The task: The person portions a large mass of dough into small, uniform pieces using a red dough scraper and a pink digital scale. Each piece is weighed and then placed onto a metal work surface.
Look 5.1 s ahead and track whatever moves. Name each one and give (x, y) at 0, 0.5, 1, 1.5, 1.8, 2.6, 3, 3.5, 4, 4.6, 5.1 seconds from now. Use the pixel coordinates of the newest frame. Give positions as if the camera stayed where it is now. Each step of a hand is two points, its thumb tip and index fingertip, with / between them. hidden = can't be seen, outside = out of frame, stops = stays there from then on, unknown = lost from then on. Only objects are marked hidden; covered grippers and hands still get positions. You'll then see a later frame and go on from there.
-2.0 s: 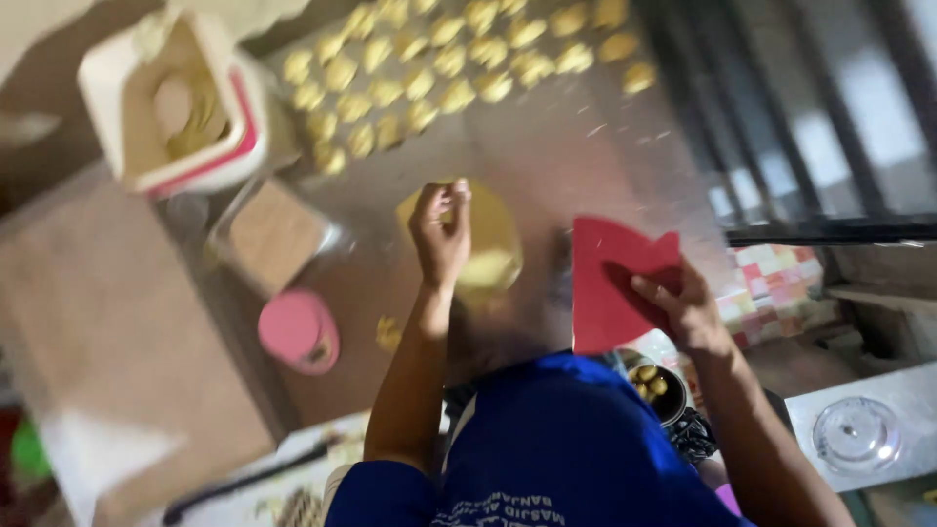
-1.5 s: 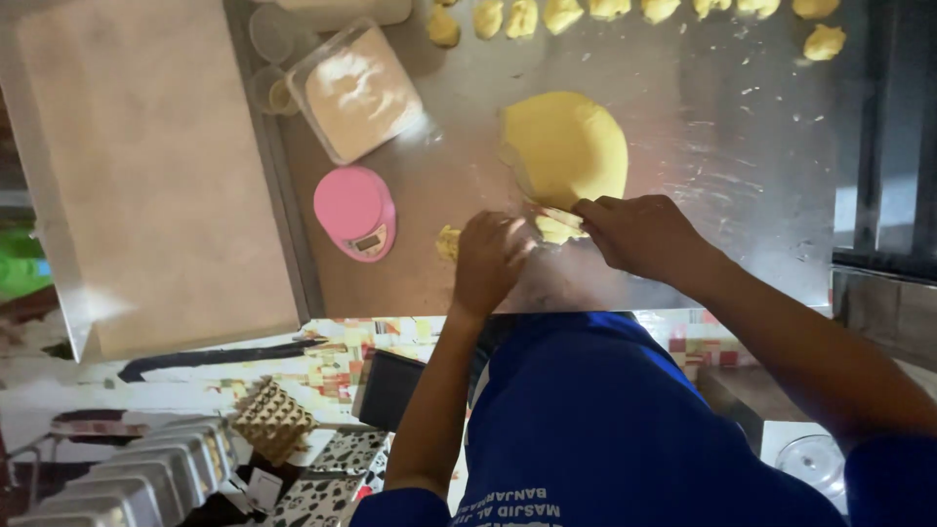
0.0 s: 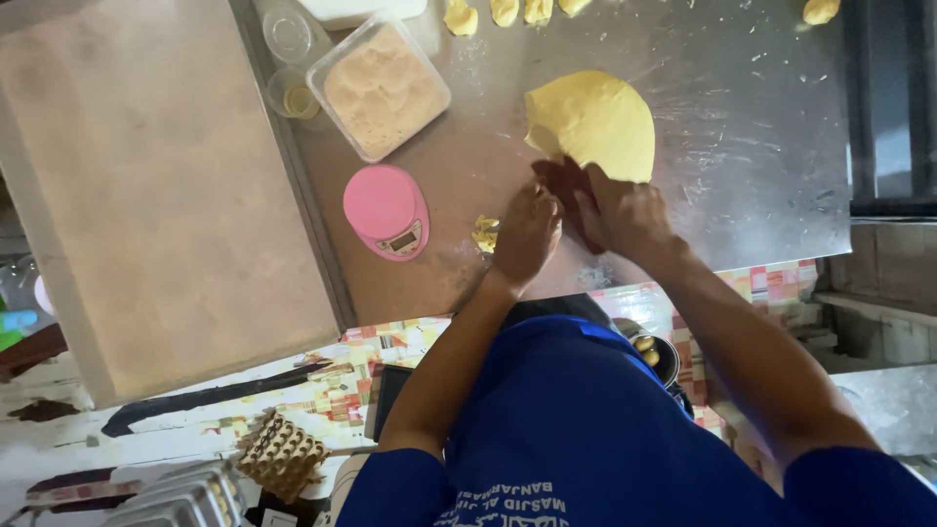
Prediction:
red dough scraper: (568, 198) (645, 226) (554, 246) (492, 232) (478, 234) (488, 245) (523, 243) (509, 246) (512, 247) (583, 248) (745, 267)
small yellow dough piece: hidden (443, 205) (369, 205) (374, 203) (374, 203) (374, 203) (374, 203) (374, 203) (375, 204) (436, 172) (751, 17)
left hand: (561, 209)/(551, 203) (435, 215)/(425, 202) (348, 223)/(336, 209) (332, 247)/(332, 250) (333, 259)/(336, 253) (477, 246)/(473, 235) (380, 221)/(363, 205) (322, 225)/(288, 203) (372, 220)/(349, 189) (442, 185)/(425, 148) (762, 22)/outside
right hand: (576, 195)/(590, 186) (660, 227)/(680, 223) (570, 248)/(590, 238) (508, 235)/(532, 201) (498, 233)/(510, 195) (497, 247)/(510, 228) (539, 241)/(560, 225) (519, 244)/(543, 230) (530, 246)/(546, 228) (601, 257)/(624, 239) (768, 280)/(790, 277)

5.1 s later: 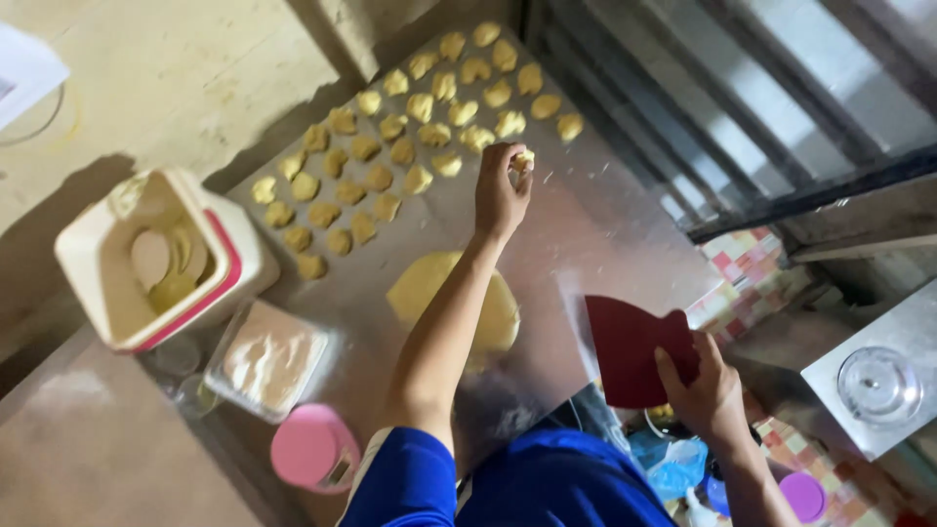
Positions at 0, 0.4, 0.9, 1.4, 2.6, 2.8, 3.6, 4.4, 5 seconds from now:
red dough scraper: (638, 350) (644, 309) (475, 331) (445, 357) (449, 411) (432, 421) (449, 433) (468, 416) (476, 429)
small yellow dough piece: (523, 161) (535, 145) stops
small yellow dough piece: hidden hidden (466, 345) (465, 358) (394, 430) (392, 422) (272, 488) (272, 488) hidden
left hand: (527, 167)/(523, 149) (557, 173)/(529, 131) (407, 357)/(406, 367) (483, 377)/(449, 350) (423, 439)/(380, 424) (409, 425)/(395, 414) (264, 514)/(222, 515) (269, 516)/(264, 512) (289, 468)/(284, 461)
right hand: (661, 356)/(681, 341) (665, 308)/(684, 292) (502, 328)/(494, 313) (469, 357)/(459, 342) (459, 402)/(462, 372) (434, 411)/(438, 382) (463, 433)/(475, 406) (483, 421)/(494, 384) (499, 427)/(479, 392)

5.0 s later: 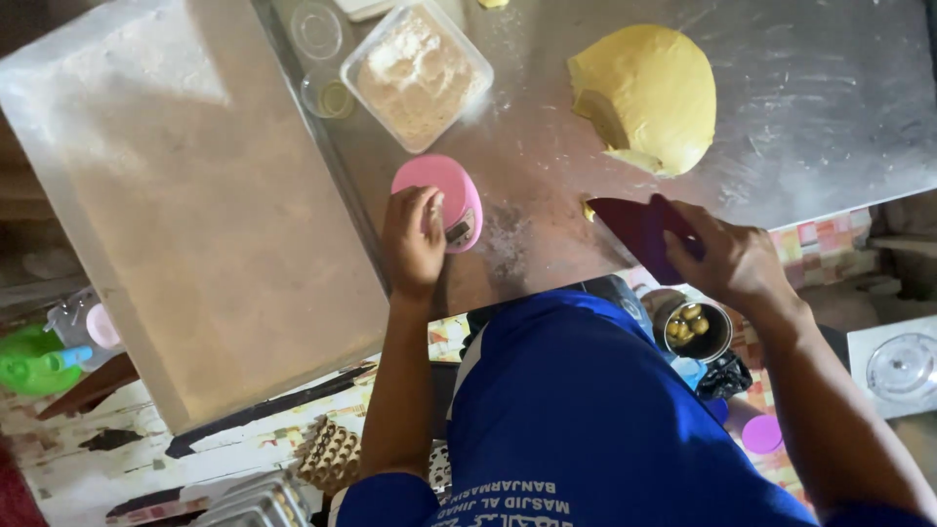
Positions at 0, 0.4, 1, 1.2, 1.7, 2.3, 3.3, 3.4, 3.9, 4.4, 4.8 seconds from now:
red dough scraper: (641, 234) (636, 228) (733, 210) (760, 206) (843, 183) (808, 126) (609, 77) (650, 76) (594, 147) (670, 172) (602, 184)
small yellow dough piece: hidden hidden (574, 198) (612, 151) outside outside stops
small yellow dough piece: hidden hidden hidden hidden hidden hidden (613, 160) (611, 160) (583, 197) (425, 188) (422, 191)
left hand: (435, 201)/(433, 191) (569, 217)/(572, 212) (572, 215)/(573, 194) (612, 169)/(617, 145) outside (695, 13)/(703, 0) (609, 183)/(575, 170) (614, 184)/(580, 152) (587, 170)/(582, 163) (470, 206)/(420, 185) (408, 232)/(387, 217)
right hand: (674, 238)/(667, 195) (659, 233)/(643, 196) (769, 203)/(787, 177) (787, 202)/(812, 177) (878, 187)/(907, 166) (839, 122)/(845, 97) (634, 87)/(611, 50) (672, 82)/(683, 43) (606, 141)/(611, 114) (702, 163)/(720, 136) (619, 177)/(644, 143)

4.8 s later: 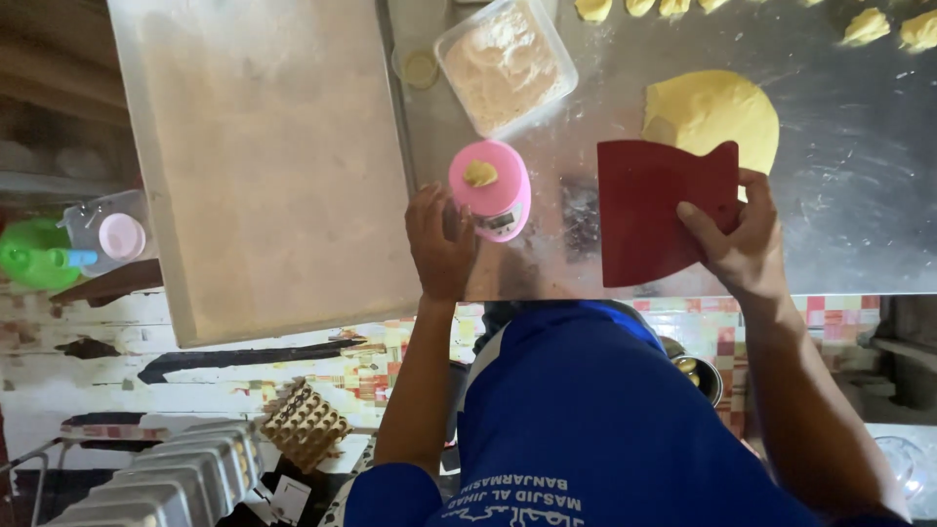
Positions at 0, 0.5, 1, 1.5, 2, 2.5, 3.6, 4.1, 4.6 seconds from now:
red dough scraper: (663, 209) (545, 192) (467, 178) (542, 196) (684, 248) (682, 261) (661, 262) (716, 248) (860, 245)
small yellow dough piece: (480, 174) (480, 174) (480, 174) (480, 174) (480, 174) (480, 174) (485, 181) (478, 181) (801, 49)
left hand: (463, 209)/(447, 190) (469, 195)/(453, 180) (466, 197)/(457, 181) (461, 206)/(437, 178) (617, 238)/(620, 239) (608, 239)/(609, 223) (484, 201)/(484, 168) (477, 186)/(479, 171) (799, 45)/(822, 25)
right hand: (684, 205)/(714, 180) (555, 191)/(574, 139) (490, 189)/(482, 146) (550, 198)/(573, 144) (703, 260)/(749, 224) (700, 267)/(730, 223) (679, 266)/(704, 225) (732, 251)/(761, 210) (878, 249)/(923, 218)

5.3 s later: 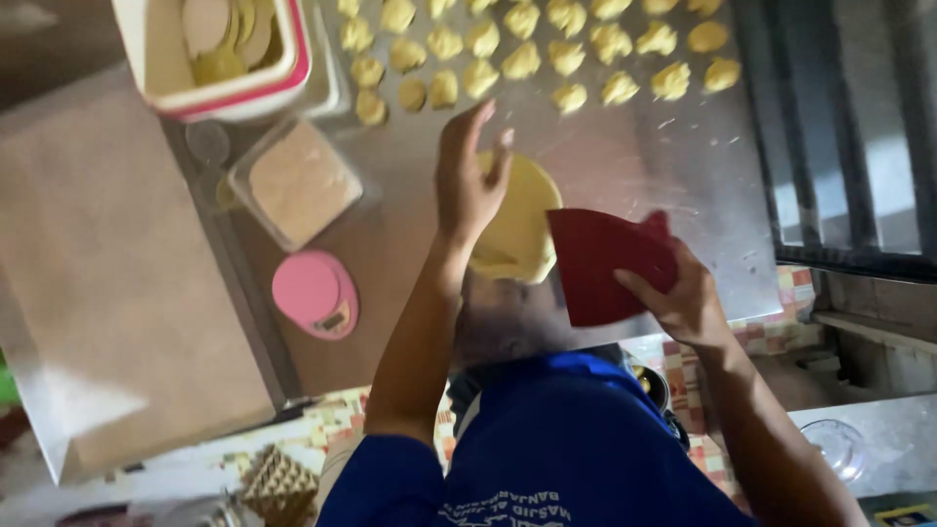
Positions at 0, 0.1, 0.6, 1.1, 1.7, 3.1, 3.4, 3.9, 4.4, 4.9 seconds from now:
red dough scraper: (609, 265) (560, 262) (496, 274) (515, 262) (460, 300) (541, 309) (595, 302) (614, 258) (464, 188) (406, 178)
small yellow dough piece: hidden hidden (478, 276) (315, 305) (261, 304) (314, 268) (515, 122) (528, 96) (520, 97) (520, 97)
left hand: (506, 136)/(490, 102) (455, 194)/(442, 173) (491, 288)/(469, 256) (329, 306)/(297, 295) (249, 349)/(222, 335) (314, 279)/(289, 255) (505, 124)/(507, 112) (527, 130)/(522, 86) (425, 218)/(420, 200) (437, 227)/(426, 208)
right hand: (608, 273)/(639, 243) (565, 271)/(586, 246) (518, 283)/(526, 269) (524, 270)/(551, 245) (466, 312)/(495, 288) (554, 324)/(579, 317) (608, 320)/(633, 322) (613, 268)/(645, 273) (473, 192)/(488, 177) (420, 194)/(426, 182)

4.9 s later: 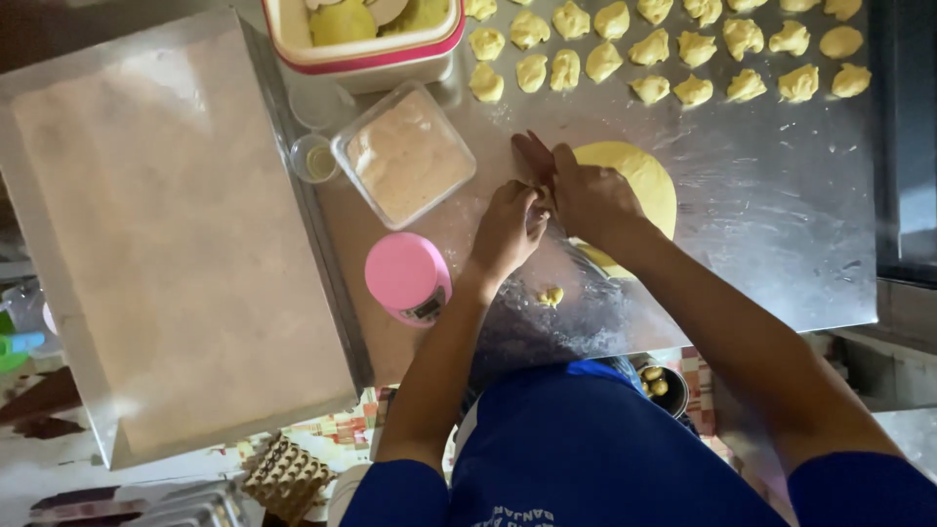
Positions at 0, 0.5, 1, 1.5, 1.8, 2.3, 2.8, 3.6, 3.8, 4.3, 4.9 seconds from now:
red dough scraper: (539, 164) (616, 217) (567, 209) (647, 201) (654, 282) (568, 311) (540, 320) (537, 316) (519, 315) (386, 325) (430, 317)
small yellow dough piece: (542, 198) (542, 205) (544, 207) (455, 228) (390, 279) (390, 273) (390, 266) (387, 290) stops
left hand: (547, 218)/(541, 197) (549, 230)/(530, 197) (545, 232)/(540, 208) (461, 255)/(453, 241) (386, 303)/(384, 286) (392, 310)/(383, 291) (427, 299)/(421, 282) (370, 321)/(355, 315) (392, 318)/(370, 312) (393, 306)/(384, 302) (367, 328)/(356, 332)
right hand: (552, 182)/(560, 170) (627, 223)/(649, 221) (578, 215)/(590, 203) (670, 206)/(677, 183) (679, 292)/(692, 276) (583, 321)/(604, 305) (557, 330)/(580, 312) (555, 326)/(578, 302) (540, 322)/(557, 292) (409, 333)/(390, 309) (447, 316)/(442, 275)

